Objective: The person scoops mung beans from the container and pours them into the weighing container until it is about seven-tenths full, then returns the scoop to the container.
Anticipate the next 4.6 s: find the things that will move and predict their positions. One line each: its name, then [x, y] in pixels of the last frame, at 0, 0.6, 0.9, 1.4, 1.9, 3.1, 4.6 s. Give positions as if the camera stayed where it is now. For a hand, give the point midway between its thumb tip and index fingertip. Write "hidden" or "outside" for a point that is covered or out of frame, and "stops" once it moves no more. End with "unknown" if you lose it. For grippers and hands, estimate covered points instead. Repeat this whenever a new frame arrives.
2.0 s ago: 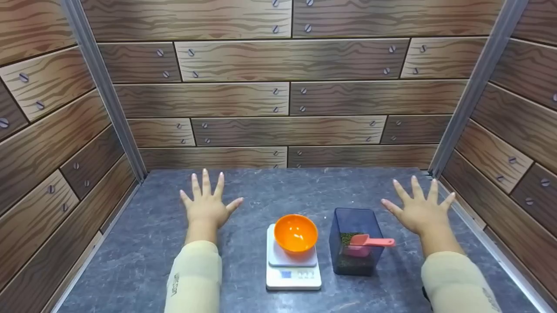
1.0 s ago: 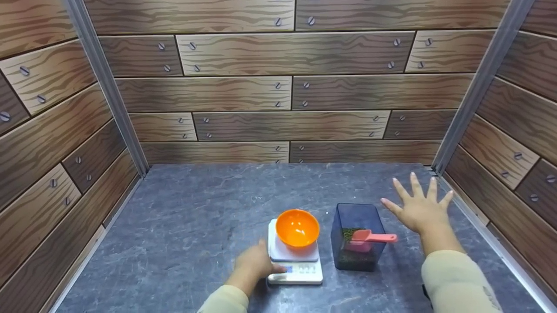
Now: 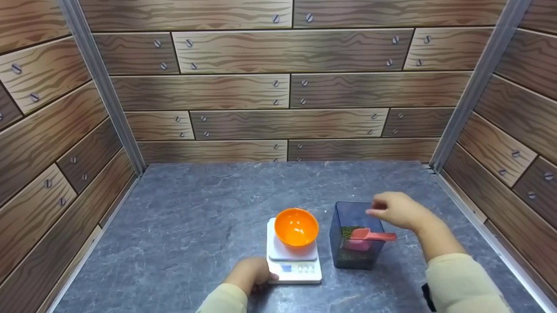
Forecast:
pink plastic scoop: [366, 237] [361, 237] [362, 237] [359, 235] [366, 236] [361, 239] [353, 239]
right hand: [374, 215] [379, 234] [380, 234] [377, 232] [374, 229] [374, 235] [367, 237]

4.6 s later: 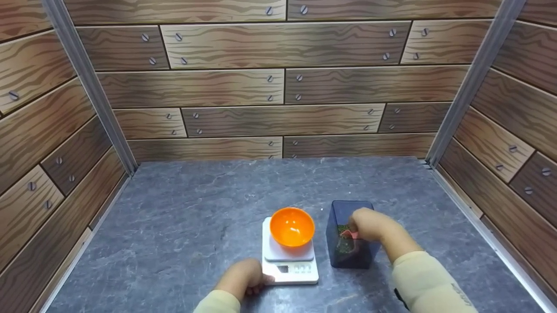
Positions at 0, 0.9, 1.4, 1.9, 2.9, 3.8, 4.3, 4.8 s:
pink plastic scoop: [350, 237] [357, 231] [363, 229] [368, 228] [360, 216] [323, 222] stops
right hand: [364, 236] [372, 233] [379, 231] [385, 232] [378, 222] [343, 224] stops

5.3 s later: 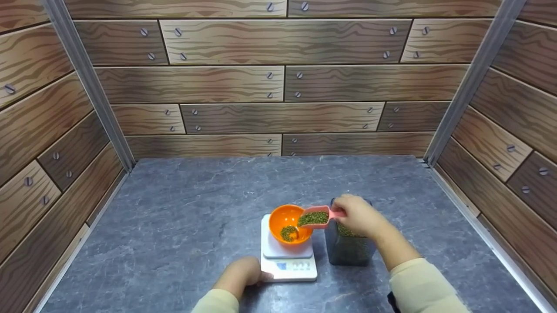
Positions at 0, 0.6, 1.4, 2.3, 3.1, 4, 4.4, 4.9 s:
pink plastic scoop: [320, 217] [321, 217] [320, 216] [318, 215] [315, 215] [357, 203] [355, 220] [351, 225]
right hand: [340, 219] [339, 220] [339, 217] [336, 218] [332, 217] [376, 206] [371, 218] [361, 225]

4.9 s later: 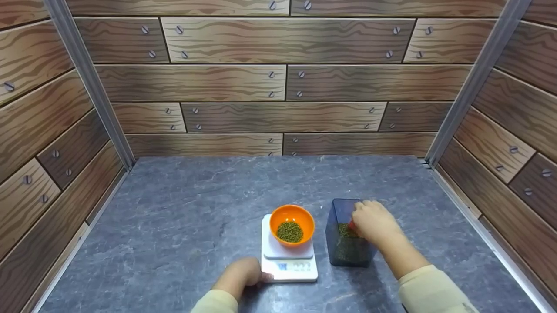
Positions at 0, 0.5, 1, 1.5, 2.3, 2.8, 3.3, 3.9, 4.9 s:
pink plastic scoop: [352, 226] [355, 234] [353, 235] [350, 237] [355, 230] [361, 227] [365, 227] [370, 228] [362, 218]
right hand: [363, 226] [369, 232] [369, 232] [364, 234] [371, 230] [376, 229] [381, 230] [388, 232] [381, 223]

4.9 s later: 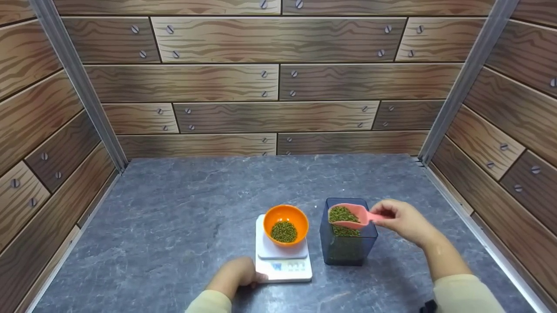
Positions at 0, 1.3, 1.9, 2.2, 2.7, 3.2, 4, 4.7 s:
pink plastic scoop: [355, 217] [322, 213] [317, 212] [316, 211] [313, 211] [311, 212] [308, 214] [312, 212]
right hand: [374, 221] [341, 215] [337, 214] [336, 213] [332, 214] stops

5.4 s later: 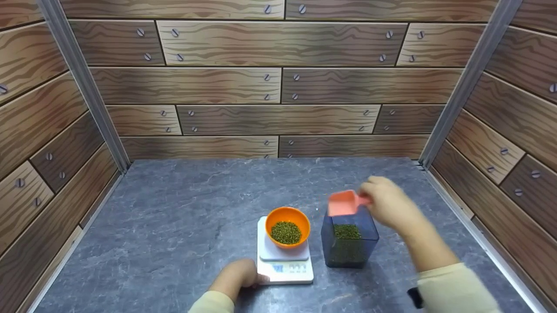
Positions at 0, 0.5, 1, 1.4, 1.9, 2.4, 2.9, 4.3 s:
pink plastic scoop: [347, 203] [358, 232] [345, 225] [343, 231] [347, 236] [347, 238] [347, 235] [363, 228]
right hand: [364, 204] [366, 224] [356, 229] [352, 228] [360, 235] [359, 237] [360, 234] [380, 231]

